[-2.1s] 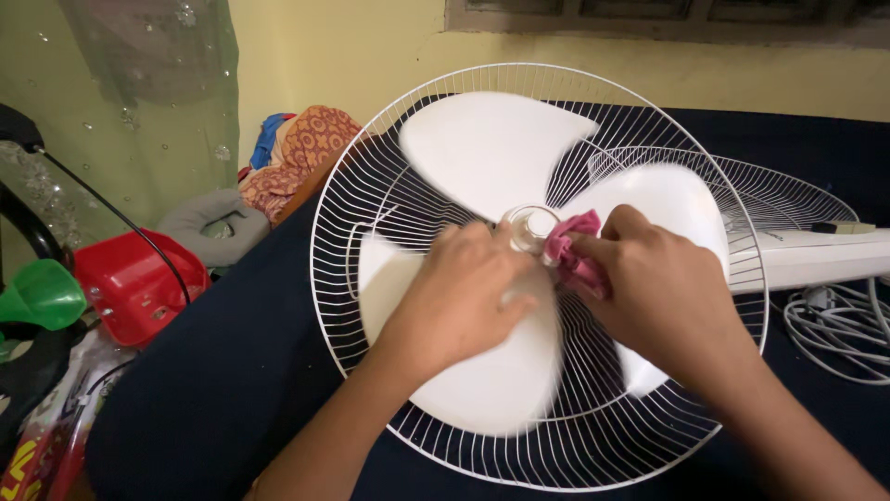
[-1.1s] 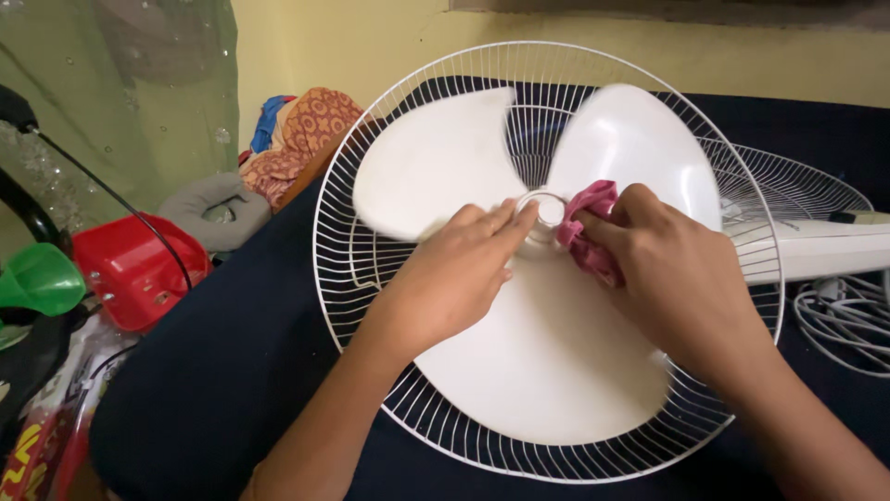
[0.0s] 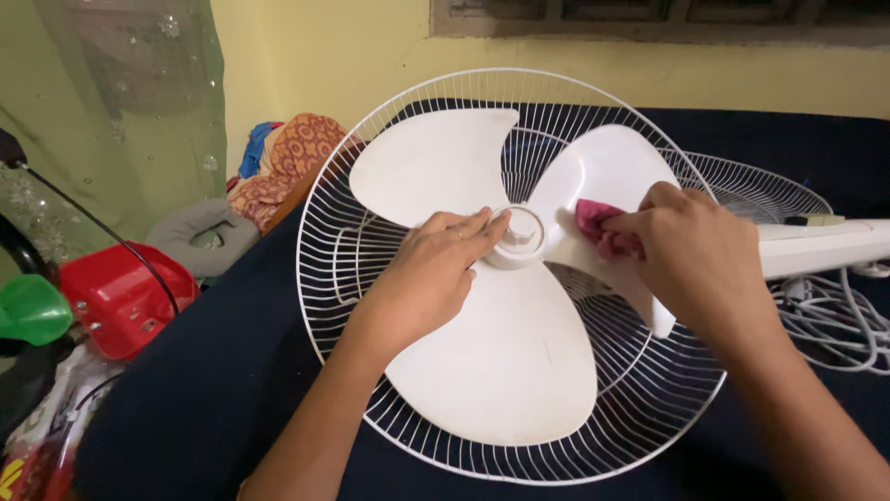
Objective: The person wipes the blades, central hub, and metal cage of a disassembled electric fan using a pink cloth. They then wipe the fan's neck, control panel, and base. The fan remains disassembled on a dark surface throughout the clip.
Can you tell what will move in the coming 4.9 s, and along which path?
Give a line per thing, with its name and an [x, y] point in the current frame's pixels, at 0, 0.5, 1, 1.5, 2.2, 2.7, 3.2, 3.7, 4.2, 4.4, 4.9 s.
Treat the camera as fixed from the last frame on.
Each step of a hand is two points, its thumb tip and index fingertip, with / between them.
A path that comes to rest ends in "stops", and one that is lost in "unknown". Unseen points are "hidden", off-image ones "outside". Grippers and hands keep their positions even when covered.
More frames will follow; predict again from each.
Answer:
pink cloth: [606, 230] [586, 241] [494, 270] [516, 271] [524, 292] [576, 232] [523, 295] [572, 253] [516, 294] [481, 349] [614, 260]
left hand: [464, 272]/[503, 215] [490, 290]/[507, 215] [475, 294]/[491, 219] [467, 296]/[473, 235] [465, 274]/[477, 220] [511, 288]/[488, 218] [498, 306]/[499, 215] [450, 277]/[512, 210] [444, 262]/[514, 212] [448, 260]/[515, 212] [449, 247]/[511, 205]
right hand: [629, 246]/[617, 235] [593, 267]/[600, 252] [521, 293]/[515, 275] [537, 284]/[528, 273] [543, 309]/[507, 292] [578, 256]/[565, 229] [535, 318]/[501, 298] [594, 246]/[566, 236] [529, 316]/[503, 292] [501, 374]/[469, 366] [649, 258]/[604, 271]

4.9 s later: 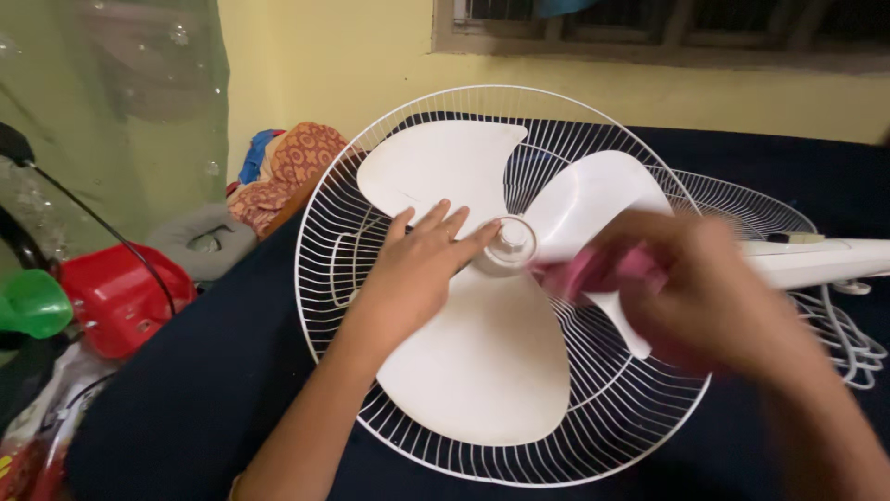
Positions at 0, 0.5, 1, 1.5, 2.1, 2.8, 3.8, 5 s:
pink cloth: [601, 271] [534, 205] [630, 181] [578, 315] [567, 443] [666, 237] [664, 264] [720, 233]
white three-blade fan propeller: [506, 244] [496, 248] [494, 248] [497, 252] [498, 246] [491, 245] [505, 264] [486, 260]
left hand: [438, 257]/[499, 216] [508, 307]/[515, 218] [502, 308]/[515, 227] [495, 305]/[517, 227] [494, 302]/[515, 225] [476, 272]/[475, 213] [448, 260]/[457, 233] [703, 305]/[699, 261]
right hand: [635, 269]/[590, 282] [553, 279]/[525, 207] [628, 239]/[637, 175] [606, 365]/[564, 315] [594, 464]/[549, 460] [662, 242]/[677, 245] [676, 278]/[658, 260] [726, 267]/[704, 224]

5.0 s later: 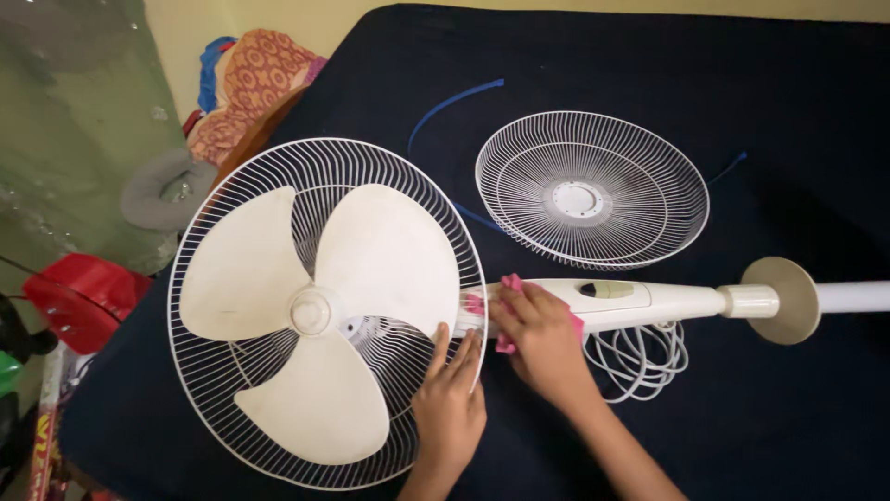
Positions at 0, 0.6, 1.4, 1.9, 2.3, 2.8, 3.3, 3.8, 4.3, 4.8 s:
pink cloth: [509, 309] [473, 315] [514, 281] [606, 303] [612, 308] [580, 316] [699, 301] [644, 283] [636, 372] [634, 428]
left hand: [470, 376]/[479, 337] [464, 373]/[471, 332] [514, 340]/[515, 300] [550, 308]/[538, 275] [546, 320]/[540, 279] [545, 333]/[544, 288] [544, 330]/[547, 289] [543, 332]/[545, 292] [610, 377]/[595, 316] [599, 366]/[586, 363]
right hand: [506, 341]/[492, 303] [477, 327]/[461, 310] [510, 327]/[509, 285] [623, 329]/[617, 295] [614, 335]/[617, 299] [588, 349]/[581, 317] [705, 321]/[709, 288] [642, 312]/[643, 276] [670, 353]/[647, 340] [645, 367]/[623, 376]

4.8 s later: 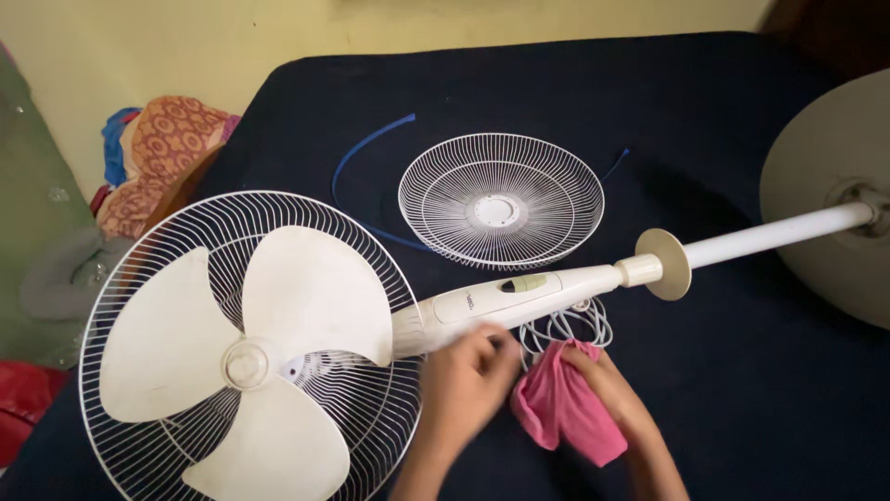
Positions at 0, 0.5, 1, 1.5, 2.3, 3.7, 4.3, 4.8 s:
pink cloth: [565, 404] [572, 393] [552, 373] [633, 285] [505, 308] [608, 253] [612, 252] [602, 300]
left hand: [511, 351]/[501, 352] [548, 391]/[539, 384] [537, 352]/[534, 335] [489, 326]/[465, 296] [461, 351]/[441, 305] [444, 351]/[438, 322] [448, 355]/[438, 328] [461, 363]/[448, 343]
right hand: [563, 346]/[548, 359] [570, 339]/[553, 344] [575, 360]/[551, 344] [618, 306]/[640, 281] [503, 333]/[501, 303] [616, 257]/[607, 243] [618, 260]/[611, 239] [607, 300]/[595, 294]

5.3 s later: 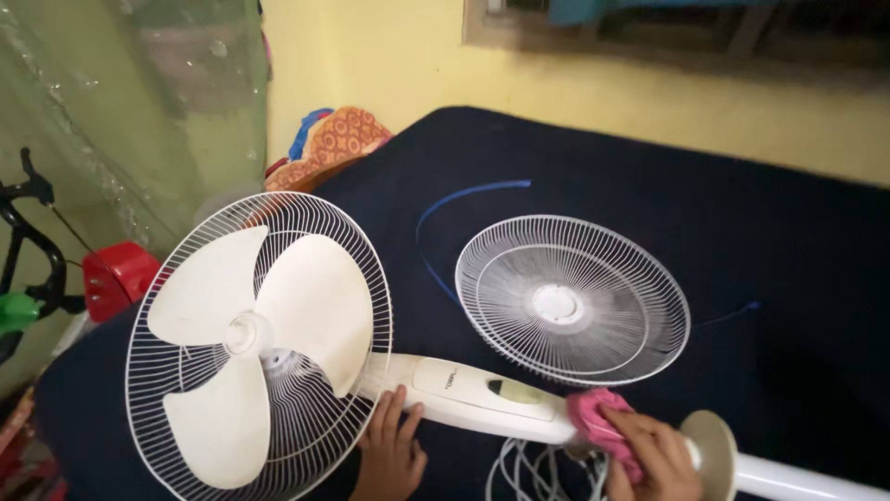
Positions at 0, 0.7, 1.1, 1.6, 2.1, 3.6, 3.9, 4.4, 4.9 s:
pink cloth: [602, 424] [403, 374] [386, 369] [427, 415] [579, 420] [521, 479] [514, 477] [511, 482] [502, 476]
left hand: [417, 445]/[416, 406] [416, 447]/[415, 416] [413, 446]/[412, 414] [415, 457]/[416, 431] [467, 421]/[477, 374] [496, 416]/[482, 389] stops
right hand: [619, 451]/[612, 412] [419, 389]/[399, 374] [401, 379]/[387, 369] [443, 451]/[426, 422] [583, 454]/[577, 430] [531, 457]/[550, 396] [526, 455]/[544, 391] [521, 453]/[531, 390] [512, 450]/[524, 392]

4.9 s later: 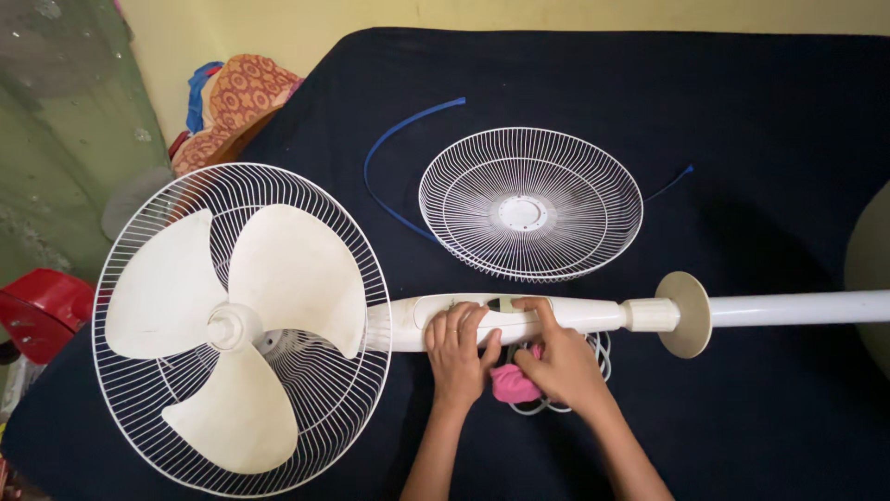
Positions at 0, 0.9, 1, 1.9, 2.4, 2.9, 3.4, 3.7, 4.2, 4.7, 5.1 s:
pink cloth: [516, 380] [521, 381] [521, 381] [528, 387] [611, 311] [511, 330] [609, 318] [597, 319] [424, 321] [396, 299] [399, 294]
left hand: [499, 332]/[482, 308] [495, 336]/[505, 304] [497, 335]/[500, 305] [496, 331]/[483, 298] [497, 335]/[483, 302] [502, 347]/[485, 306] [493, 352]/[485, 312] [453, 379]/[439, 334] [381, 391]/[334, 365] stops
right hand: [520, 356]/[520, 304] [530, 359]/[540, 301] [531, 359]/[541, 301] [538, 363]/[547, 303] [612, 314]/[632, 293] [509, 350]/[516, 326] [608, 343]/[610, 319] [598, 341]/[599, 315] [441, 334]/[423, 322] [395, 302]/[379, 290] [370, 287]/[363, 277]

